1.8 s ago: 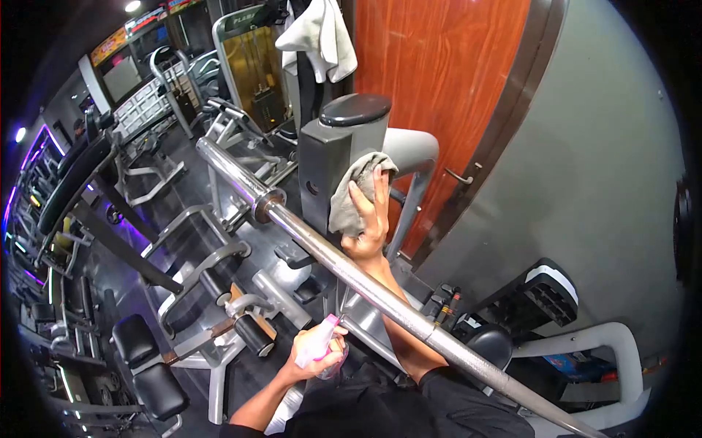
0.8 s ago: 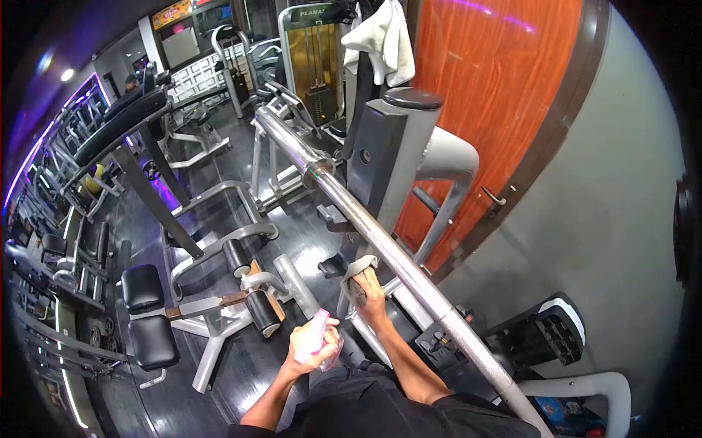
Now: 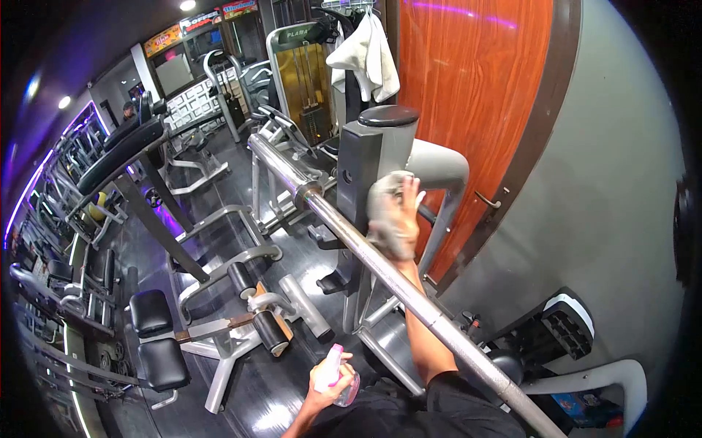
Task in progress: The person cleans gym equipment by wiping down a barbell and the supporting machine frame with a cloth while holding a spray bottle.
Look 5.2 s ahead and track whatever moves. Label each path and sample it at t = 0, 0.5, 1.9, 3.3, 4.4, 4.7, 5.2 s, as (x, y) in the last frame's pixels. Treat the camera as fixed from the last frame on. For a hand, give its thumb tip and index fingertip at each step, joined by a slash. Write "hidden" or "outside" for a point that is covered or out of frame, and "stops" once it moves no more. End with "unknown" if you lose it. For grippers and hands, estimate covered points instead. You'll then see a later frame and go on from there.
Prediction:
grey cleaning cloth: (388, 210) (372, 269) (382, 256) (367, 287) (372, 302) (389, 298) (385, 291)
pink spray bottle: (337, 376) (335, 365) (325, 376) (327, 380) (323, 378) stops
left hand: (352, 372)/(348, 353) (351, 361)/(346, 340) (337, 370)/(332, 352) (339, 373)/(332, 355) (334, 370)/(328, 352) (335, 369)/(328, 350) (330, 367)/(322, 348)
right hand: (378, 219)/(385, 199) (365, 271)/(372, 253) (373, 268)/(375, 260) (363, 296)/(369, 272) (378, 306)/(381, 286) (391, 300)/(394, 289) (395, 291)/(397, 280)

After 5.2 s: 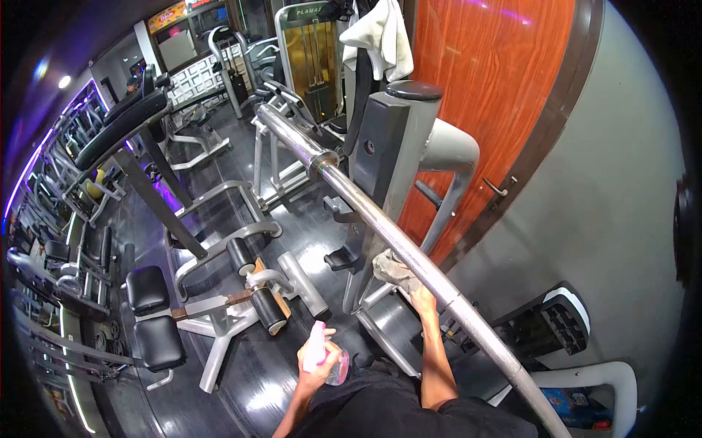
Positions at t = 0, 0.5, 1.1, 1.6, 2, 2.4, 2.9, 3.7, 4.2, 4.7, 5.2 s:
grey cleaning cloth: (394, 270) (399, 248) (382, 242) (401, 235) (392, 224) (369, 279) (363, 279) (385, 257) (418, 202) (390, 261) (356, 291)
pink spray bottle: (325, 355) (325, 356) (327, 357) (331, 358) (309, 349) (297, 344) (297, 344) (292, 352) (286, 352) (292, 347) (297, 349)
left hand: (337, 347)/(329, 327) (338, 348)/(330, 328) (339, 349)/(332, 329) (345, 351)/(339, 330) (325, 342)/(321, 321) (313, 339)/(310, 316) (313, 342)/(314, 319) (307, 349)/(305, 329) (300, 348)/(298, 330) (308, 346)/(305, 335) (312, 347)/(307, 337)
right hand: (404, 271)/(406, 260) (405, 239)/(413, 224) (381, 252)/(396, 228) (388, 239)/(405, 225) (372, 227)/(391, 209) (370, 281)/(381, 263) (361, 283)/(368, 268) (381, 254)/(396, 246) (421, 188)/(413, 186) (395, 252)/(393, 251) (359, 291)/(362, 276)

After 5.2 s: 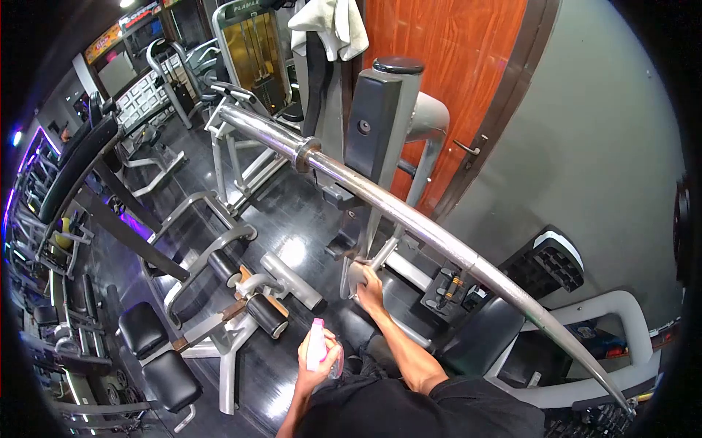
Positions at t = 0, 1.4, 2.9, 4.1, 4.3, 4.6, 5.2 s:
grey cleaning cloth: (358, 275) (372, 267) (377, 296) (373, 259) (386, 233) (364, 262) (360, 261)
pink spray bottle: (322, 349) (337, 361) (344, 376) (311, 359) (320, 358) (318, 362) (330, 361)
left hand: (338, 344)/(329, 335) (356, 356)/(349, 343) (356, 369)/(347, 354) (327, 357)/(321, 347) (335, 357)/(329, 347) (333, 359)/(328, 356) (347, 361)/(340, 352)
right hand: (360, 275)/(360, 259) (371, 260)/(374, 249) (391, 282)/(380, 277) (375, 252)/(375, 251) (379, 234)/(389, 226) (362, 264)/(370, 250) (351, 266)/(358, 252)

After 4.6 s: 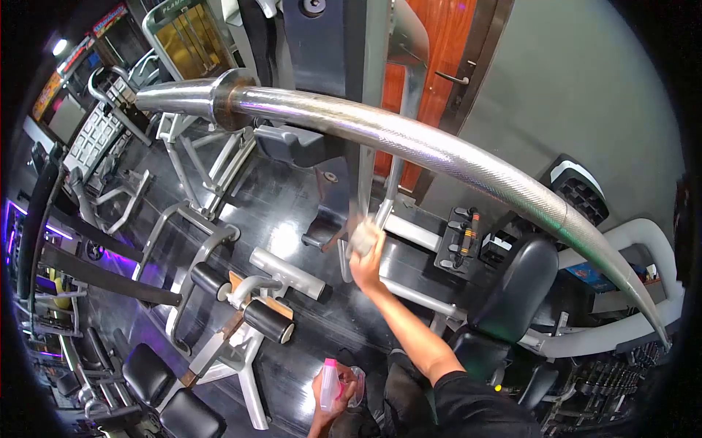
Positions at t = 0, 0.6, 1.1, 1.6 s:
grey cleaning cloth: (363, 239) (357, 239) (356, 238) (381, 254)
pink spray bottle: (337, 385) (351, 382) (346, 383) (335, 389)
left hand: (355, 378)/(348, 374) (373, 376)/(361, 367) (365, 378)/(353, 369) (351, 383)/(339, 374)
right hand: (361, 242)/(367, 222) (347, 248)/(352, 229) (348, 247)/(357, 231) (379, 252)/(384, 243)

